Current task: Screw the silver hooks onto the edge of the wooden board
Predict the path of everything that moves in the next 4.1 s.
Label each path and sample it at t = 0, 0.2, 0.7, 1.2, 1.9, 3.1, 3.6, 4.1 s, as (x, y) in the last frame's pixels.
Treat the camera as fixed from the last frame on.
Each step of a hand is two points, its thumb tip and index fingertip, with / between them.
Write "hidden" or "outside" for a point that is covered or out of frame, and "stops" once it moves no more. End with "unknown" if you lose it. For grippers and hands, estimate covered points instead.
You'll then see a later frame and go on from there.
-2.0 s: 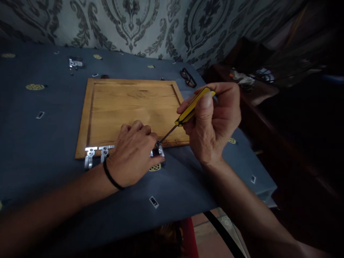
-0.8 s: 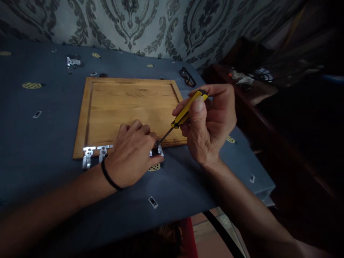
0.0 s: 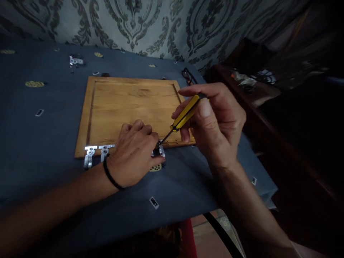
yellow and black screwdriver: (183, 118) (182, 120) (177, 121) (179, 119) (176, 120) (179, 123) stops
right hand: (198, 102)/(181, 91) (193, 106)/(185, 98) (189, 108)/(175, 92) (197, 104)/(181, 85) (179, 117)/(174, 106) (179, 124)/(191, 106) (171, 127)/(189, 114) (179, 119)/(197, 109)

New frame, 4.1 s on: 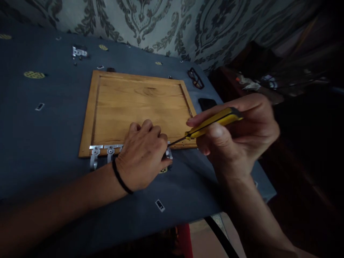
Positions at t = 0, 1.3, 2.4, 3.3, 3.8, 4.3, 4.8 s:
yellow and black screwdriver: (203, 129) (200, 125) (207, 127) (221, 128) (206, 129) (200, 130) (230, 125)
right hand: (205, 125)/(225, 115) (209, 123)/(206, 95) (209, 119)/(226, 113) (244, 117)/(255, 110) (211, 120)/(229, 115) (213, 124)/(212, 105) (226, 124)/(244, 105)

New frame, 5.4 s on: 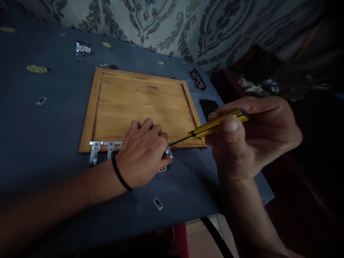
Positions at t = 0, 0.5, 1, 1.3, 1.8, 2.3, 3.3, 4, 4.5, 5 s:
yellow and black screwdriver: (207, 128) (208, 128) (206, 127) (203, 130) (222, 126) (210, 127) (254, 122) (213, 122) (209, 127) (208, 127)
right hand: (220, 119)/(234, 114) (221, 117)/(234, 113) (217, 117)/(223, 106) (210, 128)/(212, 119) (252, 111)/(248, 110) (219, 118)/(229, 120) unknown

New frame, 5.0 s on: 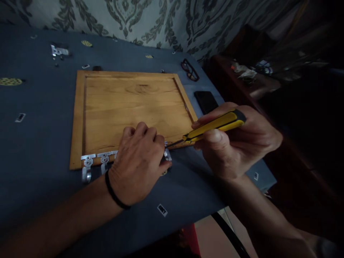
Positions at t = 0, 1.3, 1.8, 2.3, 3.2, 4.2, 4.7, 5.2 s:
yellow and black screwdriver: (203, 131) (205, 128) (205, 133) (233, 125) (203, 131) (208, 129) (210, 127) (204, 129)
right hand: (201, 129)/(198, 124) (205, 121)/(201, 120) (194, 137)/(192, 128) (235, 114)/(217, 112) (194, 128)/(192, 122) unknown

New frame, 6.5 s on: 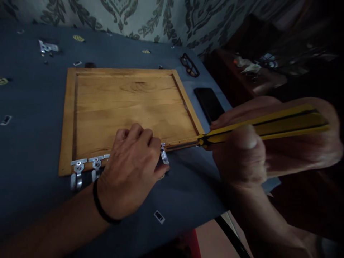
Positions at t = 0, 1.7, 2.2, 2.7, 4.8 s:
yellow and black screwdriver: (242, 132) (225, 135) (215, 134) (207, 134) (209, 139)
right hand: (216, 132)/(241, 143) (237, 122)/(209, 125) unknown

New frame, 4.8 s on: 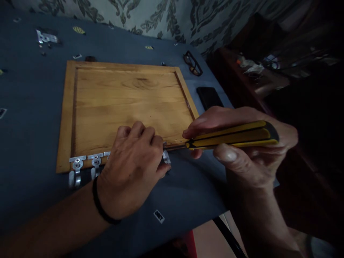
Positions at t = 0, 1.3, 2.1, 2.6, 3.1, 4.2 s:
yellow and black screwdriver: (218, 139) (218, 134) (215, 137) (224, 138) hidden (225, 139)
right hand: (201, 154)/(198, 124) (209, 128)/(198, 128) (190, 144)/(194, 132) (188, 147)/(201, 149) unknown

